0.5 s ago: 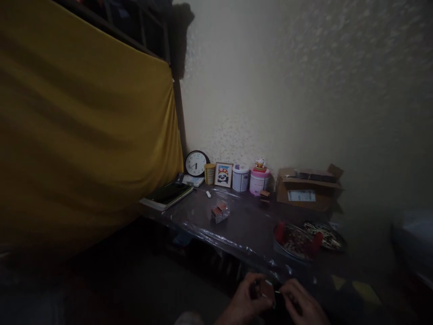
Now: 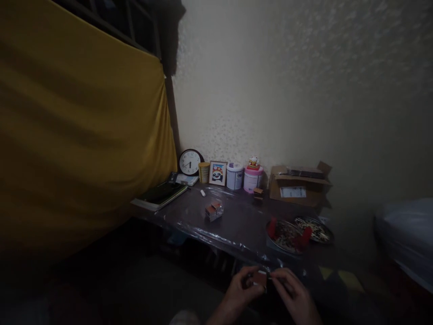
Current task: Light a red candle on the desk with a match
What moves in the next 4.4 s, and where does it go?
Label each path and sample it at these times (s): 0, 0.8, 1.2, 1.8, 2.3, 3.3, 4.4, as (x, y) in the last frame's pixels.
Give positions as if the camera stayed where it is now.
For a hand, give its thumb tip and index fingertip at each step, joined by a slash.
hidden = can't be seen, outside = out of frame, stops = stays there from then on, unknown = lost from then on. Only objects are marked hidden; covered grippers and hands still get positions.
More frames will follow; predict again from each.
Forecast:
small brown matchbox: (260, 279) (258, 274) (259, 271) (256, 264) (260, 263) (230, 276) (232, 277)
wooden matchstick: (270, 276) (264, 269) (265, 267) (273, 262) (285, 265) (300, 240) (285, 226)
left hand: (262, 289)/(260, 269) (255, 274)/(254, 261) (255, 271)/(255, 267) (253, 265)/(253, 263) (257, 264)/(257, 261) (228, 275)/(230, 274) (229, 275)/(230, 275)
right hand: (273, 278)/(271, 280) (271, 269)/(268, 268) (271, 270)/(268, 269) (279, 267)/(274, 265) (288, 274)/(281, 267) (307, 246)/(305, 248) (290, 232)/(290, 232)

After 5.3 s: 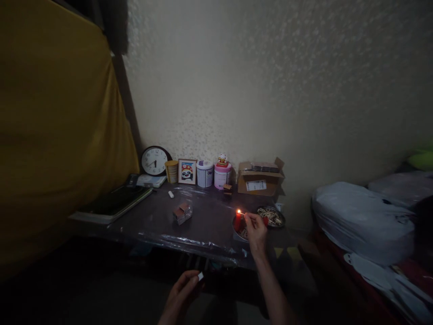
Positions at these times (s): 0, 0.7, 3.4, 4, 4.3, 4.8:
small brown matchbox: (200, 277) (199, 278) (216, 274) (227, 275) stops
wooden matchstick: (242, 213) (242, 213) (246, 251) hidden hidden hidden
left hand: (196, 276)/(198, 275) (196, 276)/(198, 275) (215, 272)/(216, 271) (228, 280)/(229, 272) (225, 282)/(226, 271) (220, 269)/(225, 271)
right hand: (247, 216)/(246, 216) (246, 215)/(246, 216) (252, 250)/(250, 260) (231, 286)/(229, 281) (228, 288)/(227, 278) (229, 282)/(229, 274)

